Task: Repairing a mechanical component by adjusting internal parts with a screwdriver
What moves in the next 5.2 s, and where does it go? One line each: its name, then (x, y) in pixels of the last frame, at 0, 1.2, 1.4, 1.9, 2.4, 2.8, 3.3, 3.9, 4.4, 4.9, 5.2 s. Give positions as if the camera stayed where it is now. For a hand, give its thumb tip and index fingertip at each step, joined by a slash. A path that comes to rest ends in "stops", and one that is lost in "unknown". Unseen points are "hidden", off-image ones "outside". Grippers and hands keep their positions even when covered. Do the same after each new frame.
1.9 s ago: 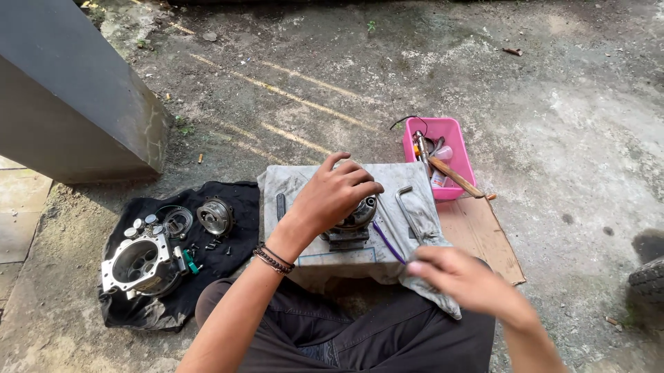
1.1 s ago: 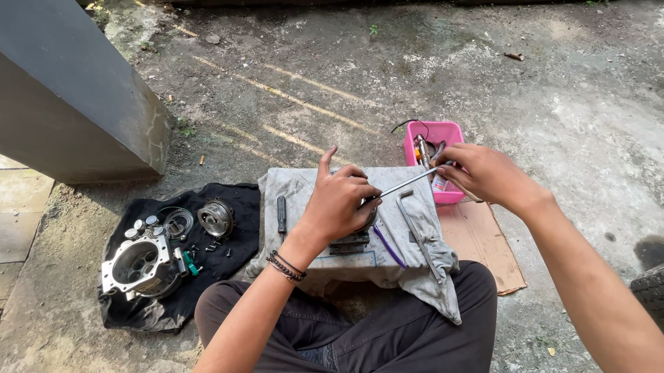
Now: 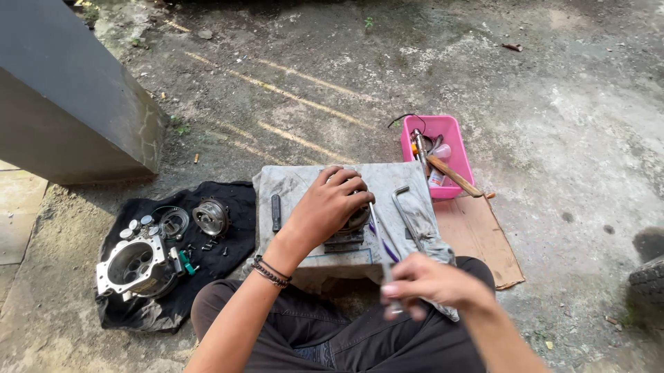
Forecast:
long silver L-shaped hex wrench: (382, 252) (406, 224) (409, 202) (409, 190) (347, 255) (330, 250) (413, 220) (407, 186) (392, 173) (403, 213) (356, 256)
left hand: (360, 207)/(368, 196) (363, 201)/(372, 195) (370, 201)/(371, 195) (373, 199)/(371, 198) (365, 207)/(375, 205) (363, 210)/(383, 199) (367, 203)/(376, 197) (372, 201)/(369, 198) (370, 201)/(369, 200) (364, 208)/(364, 204) (360, 208)/(367, 203)
right hand: (388, 293)/(393, 308) (439, 249)/(426, 240) (454, 211)/(443, 199) (444, 189)/(437, 192) (331, 284)/(325, 294) (308, 274)/(300, 280) (452, 243)/(439, 226) (442, 178)/(436, 176) (413, 154)/(410, 153) (445, 235)/(438, 232) (342, 296)/(339, 303)

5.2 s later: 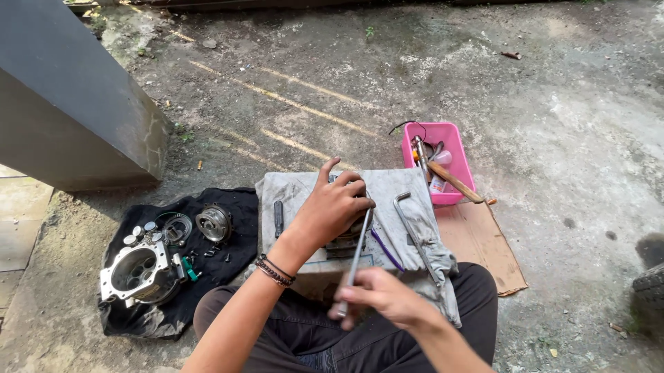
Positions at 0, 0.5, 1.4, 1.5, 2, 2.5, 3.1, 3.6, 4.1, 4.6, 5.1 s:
long silver L-shaped hex wrench: (357, 256) (333, 251) (418, 204) (416, 199) (401, 177) (391, 171) (406, 222) (338, 251) (334, 244) (416, 221) (410, 186)
left hand: (361, 208)/(368, 204) (363, 209)/(374, 204) (371, 206)/(376, 200) (376, 200)/(373, 197) (376, 198)/(372, 199) (374, 198)/(373, 203) (368, 205)/(369, 199) (362, 206)/(377, 196) (366, 199)/(376, 195) (373, 200)/(382, 195) (378, 200)/(376, 196)
right hand: (344, 295)/(340, 302) (310, 273)/(305, 278) (461, 210)/(455, 206) (454, 201)/(446, 199) (430, 163)/(426, 162) (409, 152)/(404, 149) (451, 256)/(450, 241) (318, 281)/(312, 287) (307, 278)/(301, 280) (458, 253)/(444, 243) (446, 179)/(438, 176)

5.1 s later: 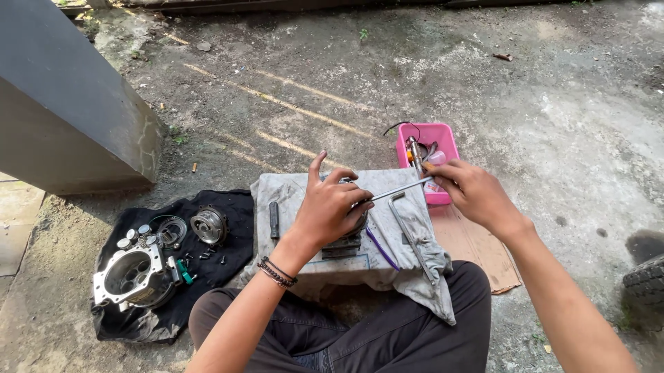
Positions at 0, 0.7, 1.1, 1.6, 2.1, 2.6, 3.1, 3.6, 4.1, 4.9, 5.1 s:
long silver L-shaped hex wrench: (403, 188) (388, 173) (391, 175) (369, 257) (324, 247) (327, 248) (409, 216) (398, 185) (379, 172) (389, 180) (400, 198)
left hand: (371, 201)/(369, 198) (369, 203)/(367, 202) (370, 201)/(366, 200) (355, 210)/(362, 204) (353, 210)/(366, 204) (358, 203)/(370, 197) (361, 207)/(371, 202) (367, 202)/(367, 197) (364, 203)/(362, 203) (368, 204)/(365, 203) (368, 209)/(365, 207)
right hand: (438, 180)/(430, 177) (412, 152)/(406, 151) (414, 160)/(406, 159) (366, 302)/(369, 309) (297, 275)/(292, 278) (303, 282)/(300, 282) (452, 237)/(439, 223) (431, 172)/(424, 170) (396, 151)/(392, 150) (413, 167)/(407, 166) (437, 201)/(429, 197)

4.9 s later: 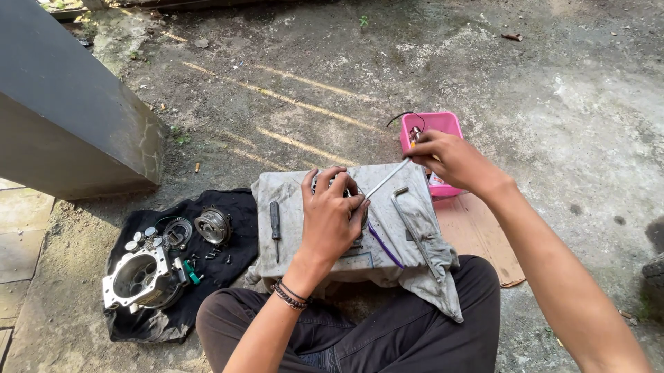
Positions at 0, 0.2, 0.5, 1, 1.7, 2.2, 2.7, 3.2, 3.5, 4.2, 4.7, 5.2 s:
long silver L-shaped hex wrench: (390, 176) (402, 194) (400, 230) (348, 259) (356, 259) (404, 203) (398, 183) (385, 166) (383, 166) (390, 177) (393, 183) (401, 175)
left hand: (367, 202)/(365, 202) (368, 207)/(365, 205) (362, 210)/(361, 208) (353, 217)/(365, 205) (364, 212)/(370, 201) (367, 204)/(362, 202) (368, 202)/(366, 202) (366, 194)/(365, 199) (368, 194)/(369, 200) (370, 199)/(372, 203) (370, 216)/(358, 154) (367, 214)/(366, 186)
right hand: (414, 161)/(408, 160) (440, 196)/(432, 192) (439, 256)/(429, 250) (330, 302)/(327, 307) (343, 308)/(330, 295) (446, 212)/(437, 206) (432, 170)/(420, 169) (406, 146)/(399, 149) (399, 145)/(394, 147) (408, 161)/(404, 161) (388, 189)/(402, 178) (372, 207)/(396, 190)

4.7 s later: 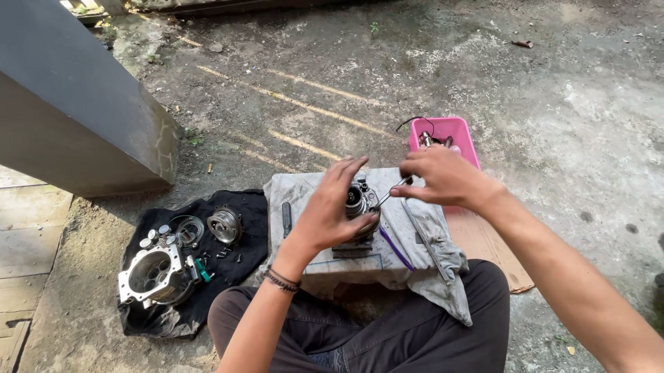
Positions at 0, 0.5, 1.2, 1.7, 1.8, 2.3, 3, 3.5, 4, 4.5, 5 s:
long silver L-shaped hex wrench: (399, 185) (407, 178) (423, 240) (434, 231) (431, 222) (409, 182) (396, 170) (384, 165) (417, 177) (420, 189) (423, 192)
left hand: (377, 218)/(366, 156) (374, 215)/(373, 188) (370, 212)/(371, 191) (368, 214)/(370, 191) (369, 214)/(369, 190) (369, 213)/(369, 189) (368, 215)/(368, 191) (371, 216)/(365, 192) (369, 214)/(369, 189) stops
right hand: (395, 191)/(409, 181) (379, 209)/(402, 193) (381, 216)/(403, 234) (396, 211)/(392, 197) (395, 206)/(383, 197) (379, 211)/(384, 207) (381, 206)/(380, 213) (368, 211)/(371, 212) (375, 208)/(387, 206) stops

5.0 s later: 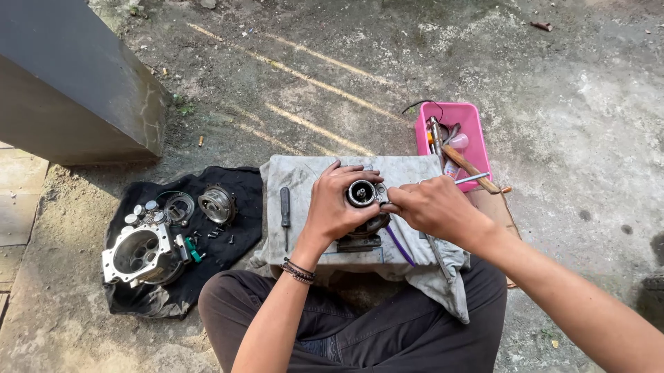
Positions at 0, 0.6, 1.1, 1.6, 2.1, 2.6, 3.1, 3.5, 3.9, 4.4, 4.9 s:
long silver L-shaped hex wrench: (436, 189) (432, 205) (463, 206) (441, 225) (418, 196) (410, 188) (403, 188) (400, 185) (406, 198) (339, 284) (372, 290)
left hand: (379, 207)/(380, 182) (378, 205)/(379, 182) (380, 204)/(380, 174) (341, 210)/(344, 187) (362, 226)/(369, 214) (366, 224)/(367, 220) (367, 223)/(368, 220) (366, 225)/(367, 220) (364, 225)/(365, 221) (360, 237)/(374, 223) (358, 236)/(370, 226)
right hand: (388, 204)/(399, 202) (386, 207)/(405, 205) (418, 192)/(419, 190) (395, 217)/(400, 220) (386, 211)/(396, 212) (378, 209)/(394, 206) (389, 204)/(395, 197) (390, 199)/(394, 192) (400, 204)/(400, 201) (340, 264)/(331, 292) (367, 305)/(354, 303)

